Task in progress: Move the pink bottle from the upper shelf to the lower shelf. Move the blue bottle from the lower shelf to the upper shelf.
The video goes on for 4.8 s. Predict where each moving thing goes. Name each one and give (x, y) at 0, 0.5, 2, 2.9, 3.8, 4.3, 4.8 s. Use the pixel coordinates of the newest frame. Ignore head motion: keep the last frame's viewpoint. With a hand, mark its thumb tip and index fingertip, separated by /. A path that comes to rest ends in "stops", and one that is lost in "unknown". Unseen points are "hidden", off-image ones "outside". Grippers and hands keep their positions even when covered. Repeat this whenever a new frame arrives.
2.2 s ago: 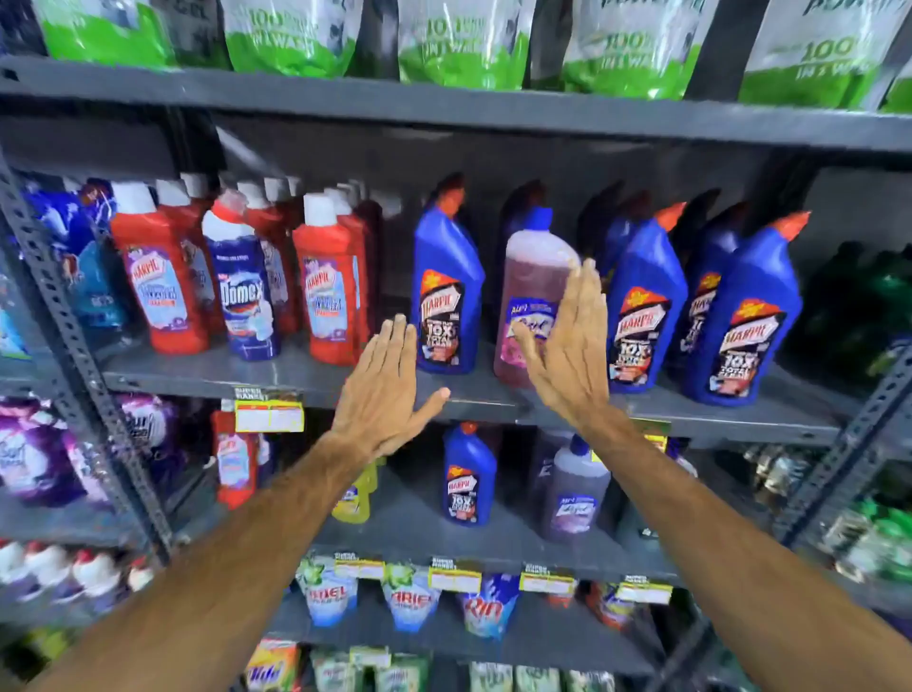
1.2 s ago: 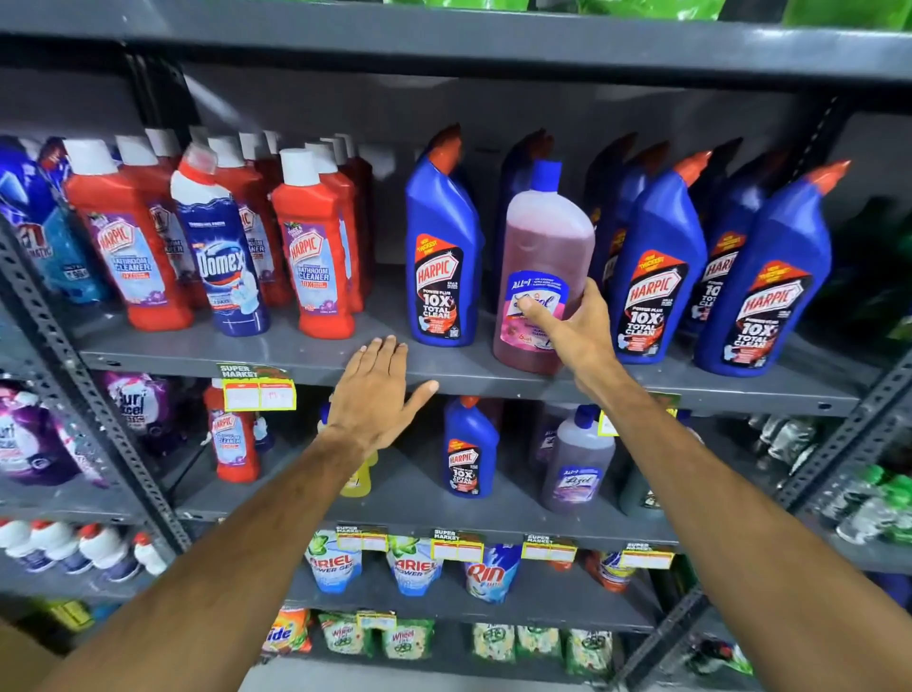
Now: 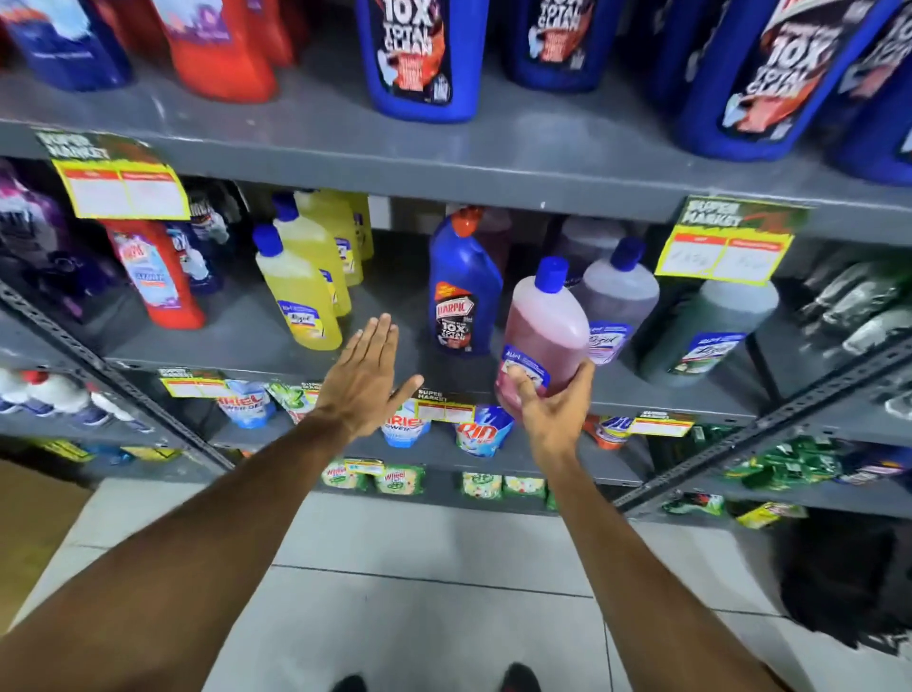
pink Lizol bottle with blue cap: (542, 340) (538, 311) stops
blue Harpic bottle with orange cap: (462, 285) (462, 285) (440, 306) outside outside outside (570, 6)
left hand: (418, 376)/(388, 326) (430, 383)/(397, 343) (417, 389)/(379, 341) (396, 158)/(307, 14) (408, 155)/(340, 87) stops
right hand: (514, 373)/(557, 353) (508, 340)/(555, 329) (420, 331)/(449, 283) outside outside (554, 87)/(598, 24) (554, 83)/(598, 27)

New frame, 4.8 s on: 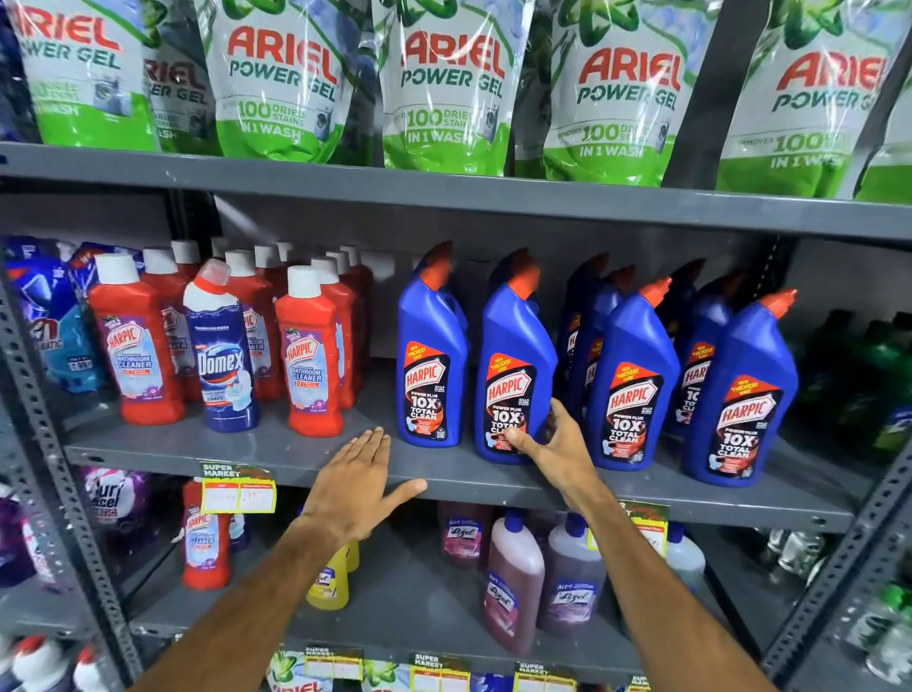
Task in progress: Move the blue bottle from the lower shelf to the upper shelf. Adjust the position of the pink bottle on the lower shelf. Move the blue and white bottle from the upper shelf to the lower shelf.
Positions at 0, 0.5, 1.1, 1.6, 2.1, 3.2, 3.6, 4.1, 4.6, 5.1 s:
pink Lizol bottle with blue cap: (513, 584) (513, 584) (513, 568) (471, 552) (468, 550) (470, 563) stops
blue and white Domex bottle: (221, 351) (221, 351) (221, 351) (221, 351) (221, 351) (221, 351) (221, 351) (221, 351) (258, 349) (218, 368)
left hand: (422, 481)/(383, 431) (409, 594)/(390, 527) (420, 659)/(397, 601) (419, 652)/(391, 597) (418, 651)/(392, 597) (401, 655)/(378, 593) (259, 626)/(238, 555) (127, 509)/(80, 447) (142, 475)/(124, 424) (121, 497)/(110, 441)
right hand: (503, 436)/(525, 404) (530, 551)/(550, 528) (499, 615)/(528, 595) (458, 599)/(482, 574) (465, 618)/(480, 588) (467, 646)/(491, 611) (323, 587)/(339, 551) (201, 432)/(240, 389) (205, 394)/(250, 368) (163, 419)/(205, 388)

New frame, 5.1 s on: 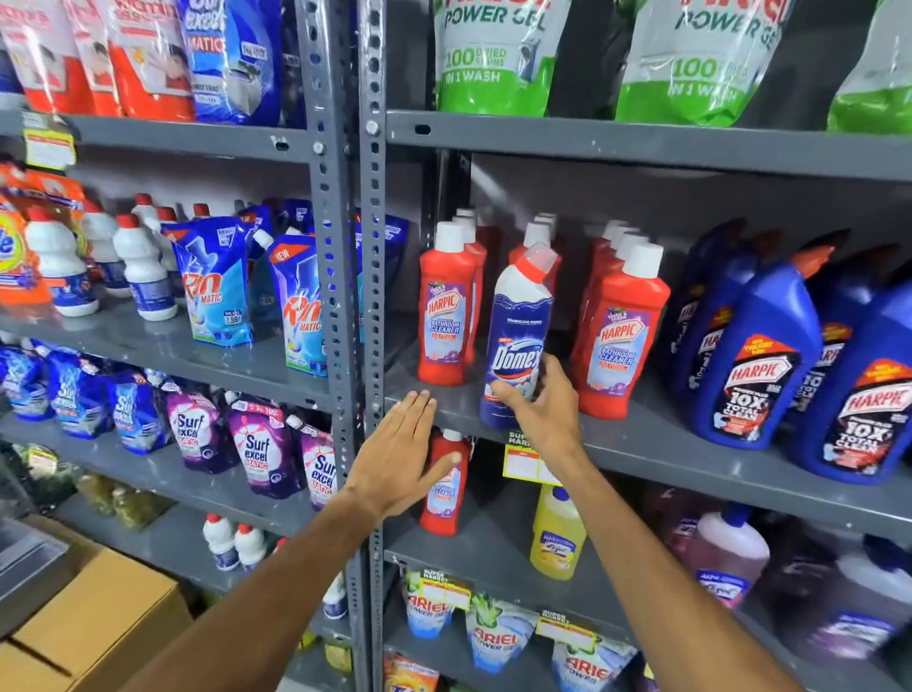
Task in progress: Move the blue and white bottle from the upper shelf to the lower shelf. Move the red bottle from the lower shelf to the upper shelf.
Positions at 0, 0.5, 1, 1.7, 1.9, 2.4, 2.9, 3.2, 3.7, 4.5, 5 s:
blue and white Domex bottle: (517, 340) (476, 443) (491, 503) (499, 495) stops
red Harpic bottle with white cap: (445, 487) (445, 487) (445, 487) (445, 487) (445, 487) (447, 473) (445, 502) (455, 488) (498, 346) (511, 323) (512, 323)
left hand: (456, 453)/(428, 398) (430, 546)/(404, 490) (442, 566)/(414, 523) (443, 575)/(414, 537) (443, 573)/(414, 538) (440, 578)/(415, 537) (415, 579)/(394, 533) (401, 543)/(382, 490) (436, 440)/(417, 389) (446, 432)/(428, 386) (449, 432)/(428, 386)
right hand: (492, 386)/(521, 360) (458, 494)/(488, 453) (477, 539)/(496, 515) (475, 543)/(509, 517) (469, 562)/(505, 544) (430, 505)/(453, 496) (433, 541)/(454, 534) (437, 529)/(457, 509) (474, 397)/(501, 372) (489, 383)/(517, 351) (494, 385)/(520, 355)

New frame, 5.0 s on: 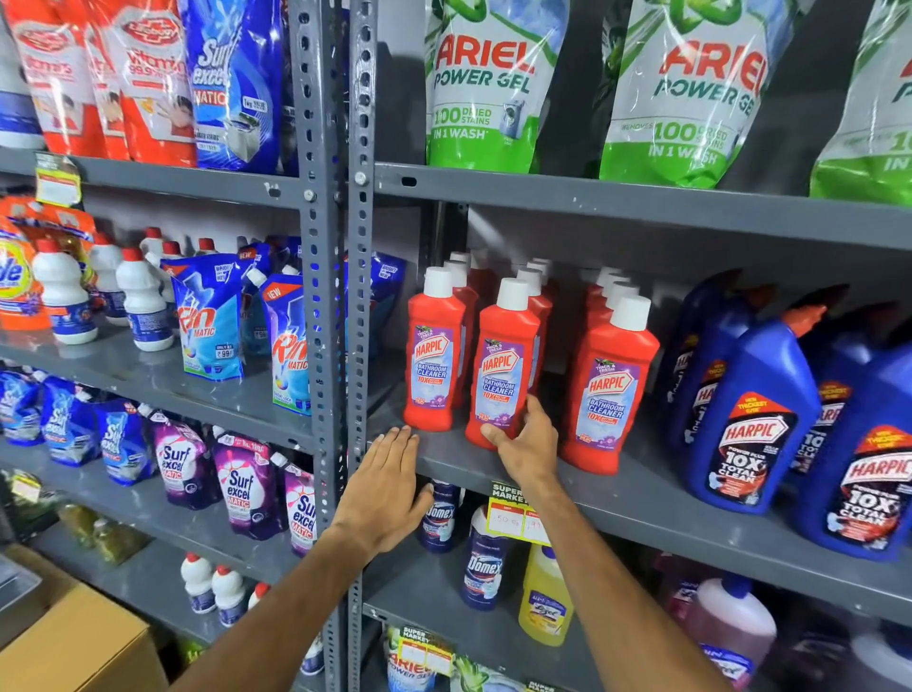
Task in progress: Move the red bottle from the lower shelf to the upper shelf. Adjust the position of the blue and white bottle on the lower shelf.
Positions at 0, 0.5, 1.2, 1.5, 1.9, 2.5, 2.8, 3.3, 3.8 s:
blue and white Domex bottle: (486, 559) (486, 559) (486, 559) (486, 559) (486, 559) (440, 533) (429, 527) stops
red Harpic bottle with white cap: (503, 367) (506, 365) (520, 398) stops
left hand: (430, 482)/(412, 431) (431, 482)/(412, 431) (428, 532)/(407, 472) (414, 616)/(398, 559) (413, 630)/(398, 580) (418, 627)/(395, 580) stops
right hand: (481, 432)/(508, 401) (481, 429)/(513, 402) (507, 467)/(514, 448) (493, 589)/(496, 565) (475, 600)/(503, 569) (428, 582)/(445, 565) (417, 571)/(437, 557) (417, 570)/(439, 557) (420, 579)/(452, 551)

